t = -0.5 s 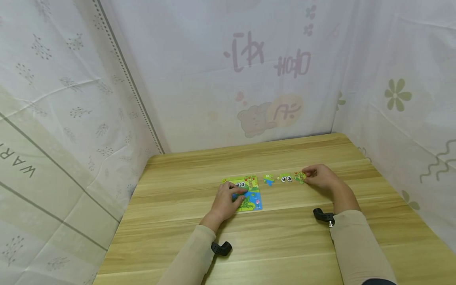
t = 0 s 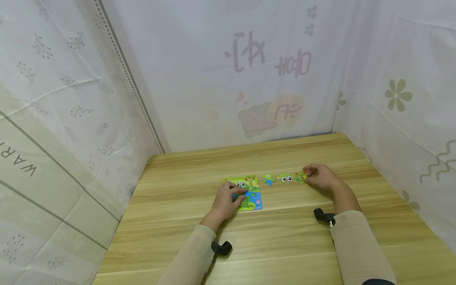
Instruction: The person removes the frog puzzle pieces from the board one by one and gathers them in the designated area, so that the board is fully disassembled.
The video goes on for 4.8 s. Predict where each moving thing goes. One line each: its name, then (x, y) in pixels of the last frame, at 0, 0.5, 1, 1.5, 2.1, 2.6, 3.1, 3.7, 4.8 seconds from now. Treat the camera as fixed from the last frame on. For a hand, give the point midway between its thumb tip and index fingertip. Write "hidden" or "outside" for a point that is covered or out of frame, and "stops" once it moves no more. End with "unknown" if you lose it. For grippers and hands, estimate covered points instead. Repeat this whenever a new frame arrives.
left hand: (242, 195) (240, 194) (227, 192) (218, 193) (217, 195) stops
right hand: (300, 176) (302, 173) (291, 170) (268, 172) (242, 183) (230, 191) stops

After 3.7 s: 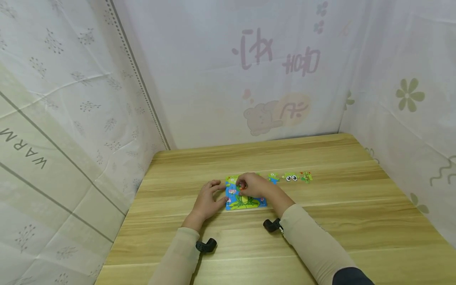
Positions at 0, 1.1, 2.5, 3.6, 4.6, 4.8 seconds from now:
blue puzzle piece with pink lotus: (234, 192) (233, 191) (234, 190) (240, 187) (261, 185) (265, 186)
right hand: (233, 192) (233, 191) (233, 189) (239, 187) (262, 185) (266, 186)

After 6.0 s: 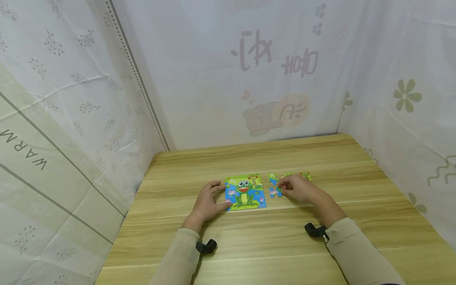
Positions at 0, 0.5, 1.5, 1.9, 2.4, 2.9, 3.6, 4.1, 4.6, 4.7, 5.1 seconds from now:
right hand: (277, 191) (277, 190) (277, 189) (272, 187) (256, 188) (245, 191) (243, 192) (244, 189) stops

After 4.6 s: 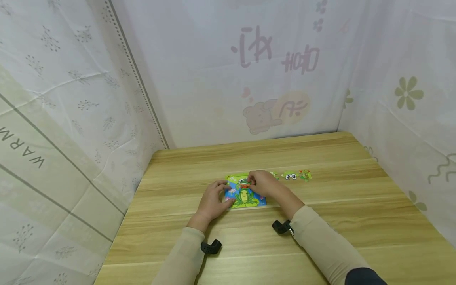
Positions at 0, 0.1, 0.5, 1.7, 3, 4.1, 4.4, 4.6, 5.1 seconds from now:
frog mouth puzzle piece: (244, 188) (244, 188) (246, 189) (254, 188) (281, 185) (293, 189) stops
right hand: (245, 186) (245, 186) (245, 186) (251, 185) (280, 183) (293, 187) stops

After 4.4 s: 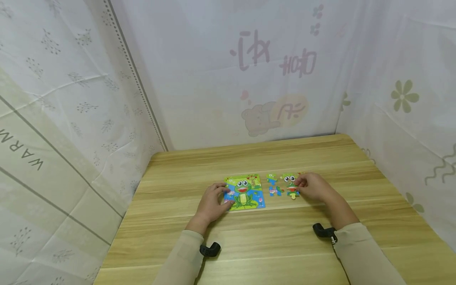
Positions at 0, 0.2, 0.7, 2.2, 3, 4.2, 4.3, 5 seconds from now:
left hand: (227, 198) (227, 198) (227, 198) (227, 198) (227, 198) (228, 198) (229, 198) (246, 205)
right hand: (293, 189) (294, 188) (293, 188) (280, 186) (256, 189) (252, 191) stops

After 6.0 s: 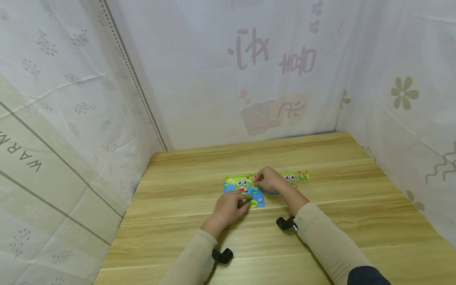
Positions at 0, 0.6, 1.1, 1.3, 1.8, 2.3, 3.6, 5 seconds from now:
blue and green pond puzzle piece: (254, 190) (252, 189) (253, 190) (253, 190) (255, 188) (266, 184) (296, 187) (309, 189)
left hand: (247, 203) (247, 204) (248, 203) (248, 203) (248, 203) (248, 204) (236, 198) (222, 201)
right hand: (250, 186) (251, 185) (251, 185) (251, 185) (253, 184) (265, 180) (297, 182) (308, 185)

